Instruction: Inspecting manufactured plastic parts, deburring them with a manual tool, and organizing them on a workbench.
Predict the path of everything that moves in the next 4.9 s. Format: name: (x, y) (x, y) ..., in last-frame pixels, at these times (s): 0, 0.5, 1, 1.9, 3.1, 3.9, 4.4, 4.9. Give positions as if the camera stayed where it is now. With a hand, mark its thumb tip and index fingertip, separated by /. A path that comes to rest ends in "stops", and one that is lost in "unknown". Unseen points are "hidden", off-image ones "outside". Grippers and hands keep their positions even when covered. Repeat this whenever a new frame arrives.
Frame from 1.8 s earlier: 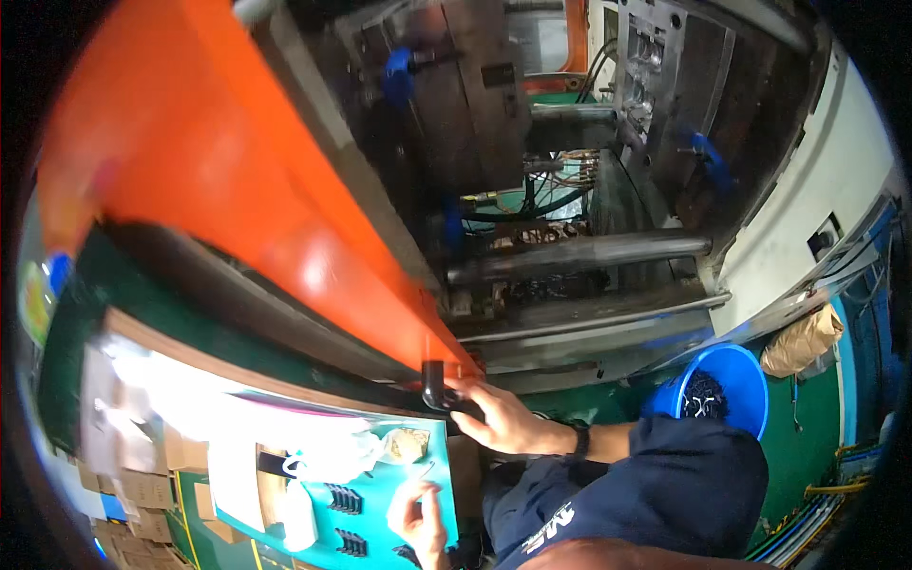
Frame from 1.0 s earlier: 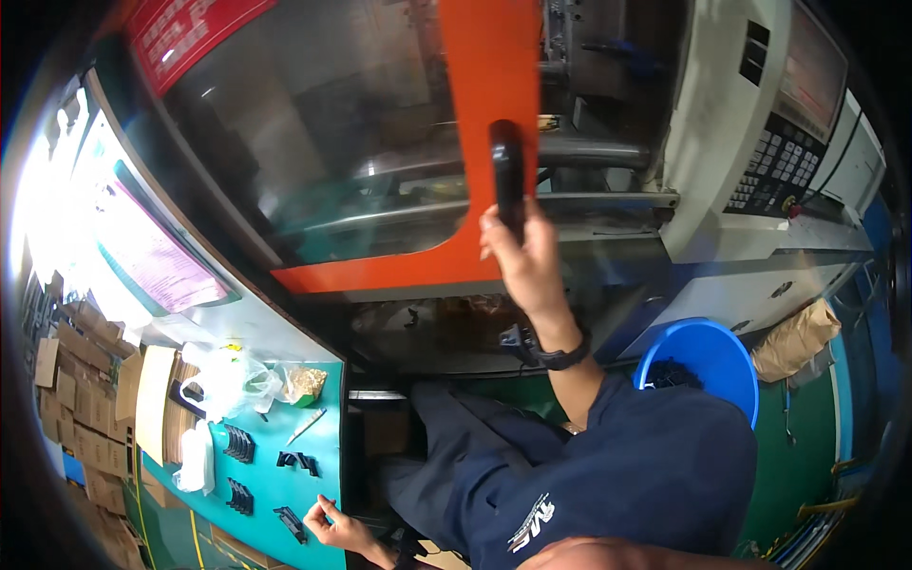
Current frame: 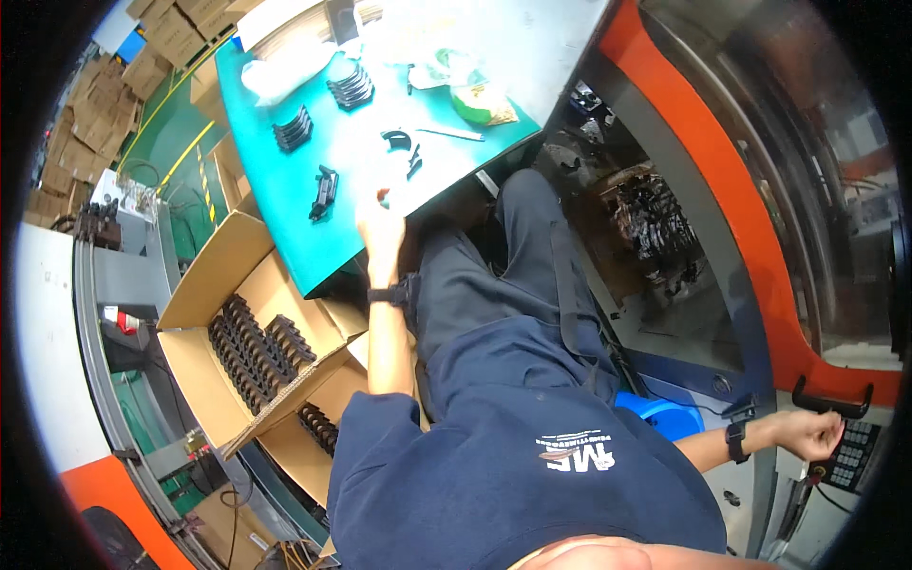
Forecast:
metal deburring knife: (450, 133) (450, 133) (454, 135) (593, 159) (556, 186) (553, 195) (556, 216) (582, 203)
black curved plastic bracket: (396, 138) (398, 134) (370, 186) (537, 178) (500, 173) (505, 181) (496, 178) (458, 161)
left hand: (398, 187)/(385, 188) (436, 149)/(420, 153) (394, 190)/(391, 182) (531, 198)/(497, 147) (500, 182)/(477, 152) (484, 173)/(469, 158) (486, 173)/(491, 164) (449, 173)/(471, 167)
right hand: (838, 409)/(840, 417) (476, 163)/(477, 145) (454, 144)/(460, 135) (567, 167)/(560, 157) (529, 198)/(511, 188) (527, 199)/(511, 194) (513, 227)/(519, 194) (551, 197)/(547, 186)

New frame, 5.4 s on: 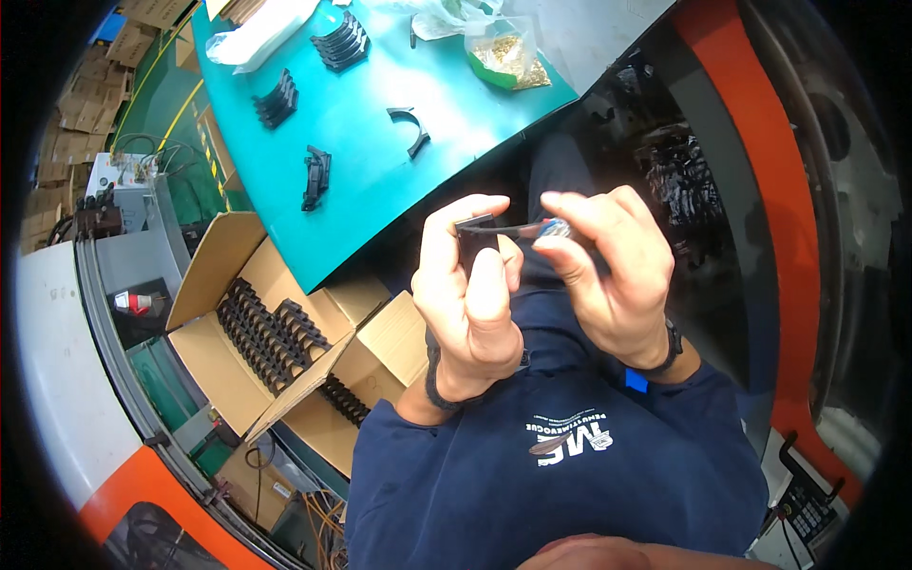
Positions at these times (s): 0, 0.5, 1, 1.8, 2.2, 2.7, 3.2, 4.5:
metal deburring knife: (547, 228) (526, 233) (529, 231) (537, 230) (556, 222) (570, 217) (606, 225) (597, 233)
black curved plastic bracket: (476, 228) (467, 223) (473, 218) (463, 215) (463, 226) (454, 248) (514, 217) (497, 206)
left hand: (487, 248)/(497, 200) (468, 228)/(487, 193) (479, 225)/(490, 198) (449, 220)/(482, 198) (432, 217)/(487, 208) (395, 205)/(454, 238) (497, 225)/(464, 177) (494, 214)/(462, 173)
right hand: (536, 247)/(554, 198) (519, 244)/(537, 212) (522, 244)/(540, 213) (526, 241)/(545, 212) (550, 231)/(561, 214) (546, 221)/(512, 234) (546, 230)/(545, 199) (538, 242)/(530, 197)

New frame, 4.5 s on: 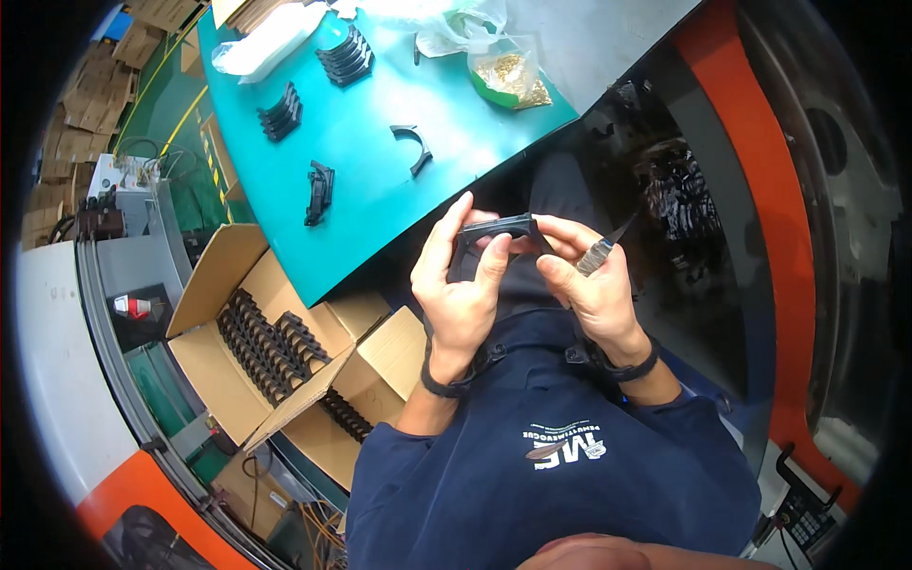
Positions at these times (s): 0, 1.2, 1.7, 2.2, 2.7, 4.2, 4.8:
metal deburring knife: (596, 255) (615, 242) (616, 239) (618, 235) (621, 235) (616, 254) (605, 256)
black curved plastic bracket: (499, 228) (518, 238) (525, 225) (528, 221) (537, 244) (527, 248) (507, 247)
left hand: (495, 236)/(465, 195) (506, 266)/(473, 208) (517, 263)/(488, 208) (503, 279)/(487, 204) (512, 267)/(503, 223) (500, 269)/(490, 253) (482, 258)/(492, 251)
right hand: (538, 264)/(531, 219) (572, 237)/(557, 221) (575, 225)/(568, 244) (579, 223)/(571, 245) (588, 228)/(568, 213) (557, 264)/(558, 221) (546, 264)/(551, 223)

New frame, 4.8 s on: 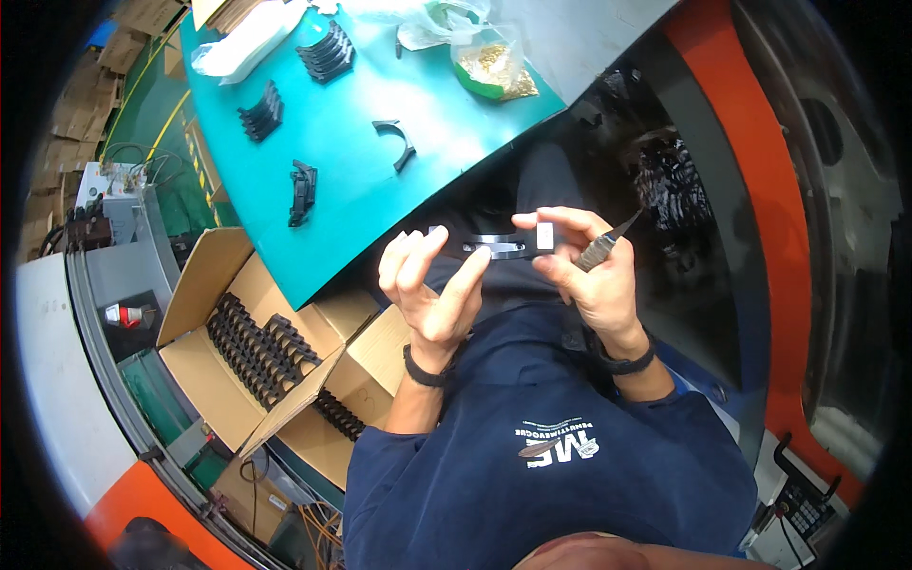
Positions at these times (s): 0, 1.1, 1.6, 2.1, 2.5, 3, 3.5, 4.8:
metal deburring knife: (597, 251) (561, 211) (571, 214) (586, 214) (583, 215) (584, 205) (606, 237) (615, 231)
black curved plastic bracket: (494, 245) (466, 189) (477, 209) (352, 84) (339, 79) stops
black curved plastic bracket: (405, 141) (405, 141) (405, 141) (405, 141) (405, 141) (479, 159) (513, 252) (519, 244)
left hand: (469, 255)/(479, 248) (418, 190)/(452, 163) (431, 210)/(460, 190) (344, 101)/(343, 95) (340, 89)/(324, 86) (467, 175)/(466, 163) (520, 267)/(463, 191) (485, 234)/(465, 200)
right hand: (536, 260)/(540, 218) (503, 219)/(501, 173) (520, 206)/(502, 199) (553, 208)/(535, 208) (555, 208)/(539, 211) (548, 206)/(545, 185) (546, 244)/(553, 185) (595, 225)/(549, 214)

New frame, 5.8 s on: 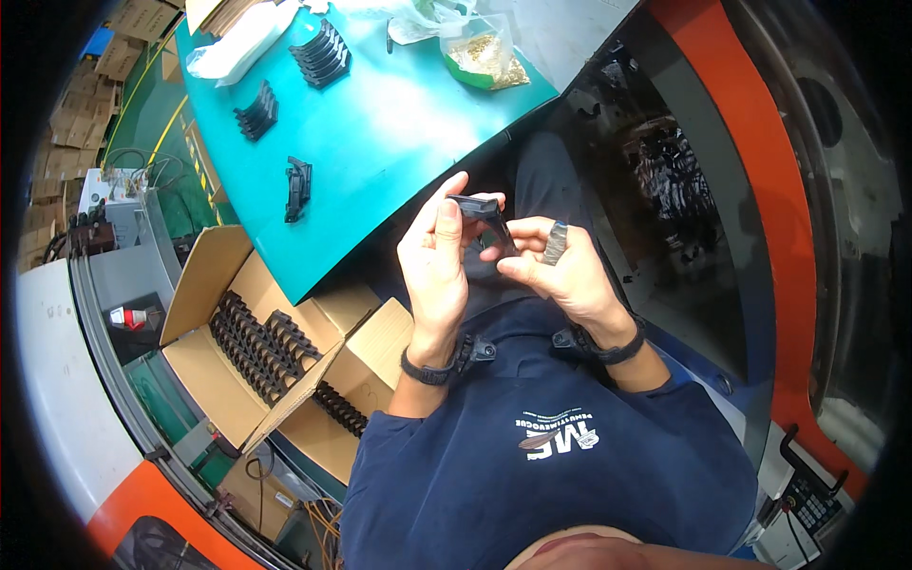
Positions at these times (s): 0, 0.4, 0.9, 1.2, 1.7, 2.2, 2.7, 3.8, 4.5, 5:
metal deburring knife: (556, 242) (558, 230) (558, 233) (553, 240) (569, 225) (521, 246) (517, 246) (535, 232) (565, 229) (551, 243)
black curved plastic bracket: (484, 217) (504, 200) (509, 197) (504, 201) (442, 253) (441, 275) (438, 272) (420, 261) (371, 120) (361, 97)
left hand: (447, 202)/(463, 176) (421, 209)/(474, 187) (438, 208)/(481, 193) (474, 216)/(487, 198) (455, 253)/(470, 253) (470, 264)/(461, 269) (471, 257)/(463, 264) (433, 253)/(447, 269) (385, 112)/(375, 124) (358, 103)/(355, 100)
right hand: (505, 264)/(497, 234) (515, 233)/(504, 229) (516, 229)/(505, 220) (508, 243)/(498, 225) (539, 244)/(546, 194) (520, 258)/(520, 196) (509, 260)/(519, 206) (519, 245)/(534, 192) (558, 237)/(569, 208) (545, 249)/(553, 226)

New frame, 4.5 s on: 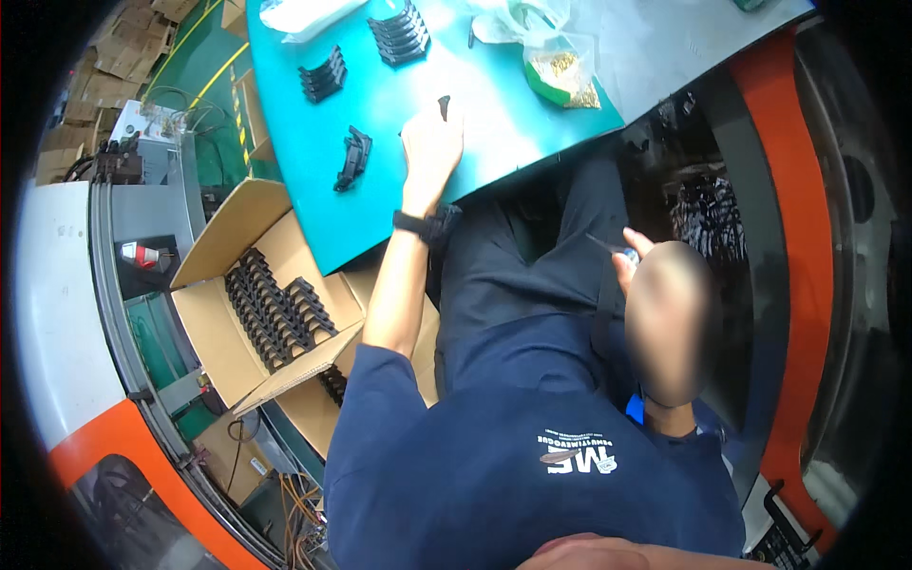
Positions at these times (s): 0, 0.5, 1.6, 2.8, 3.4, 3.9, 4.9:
metal deburring knife: (624, 254) (604, 265) (562, 234) (579, 207) (582, 223) (605, 255) (584, 271)
black curved plastic bracket: (443, 108) (435, 84) (410, 65) stops
black curved plastic bracket: (351, 160) (351, 160) (351, 153) (521, 240) (476, 257) (507, 245) (506, 253)
left hand: (461, 104)/(447, 113) (432, 89)/(429, 85) (362, 156)/(346, 153) (503, 256)/(460, 204) (473, 269)/(424, 211) (488, 265)/(449, 206) (508, 270)/(494, 208)
right hand: (617, 260)/(631, 235) (598, 269)/(609, 249) (569, 249)/(572, 230) (545, 203)/(540, 190) (546, 219)/(527, 195) (546, 259)/(551, 219) (520, 284)/(528, 248)

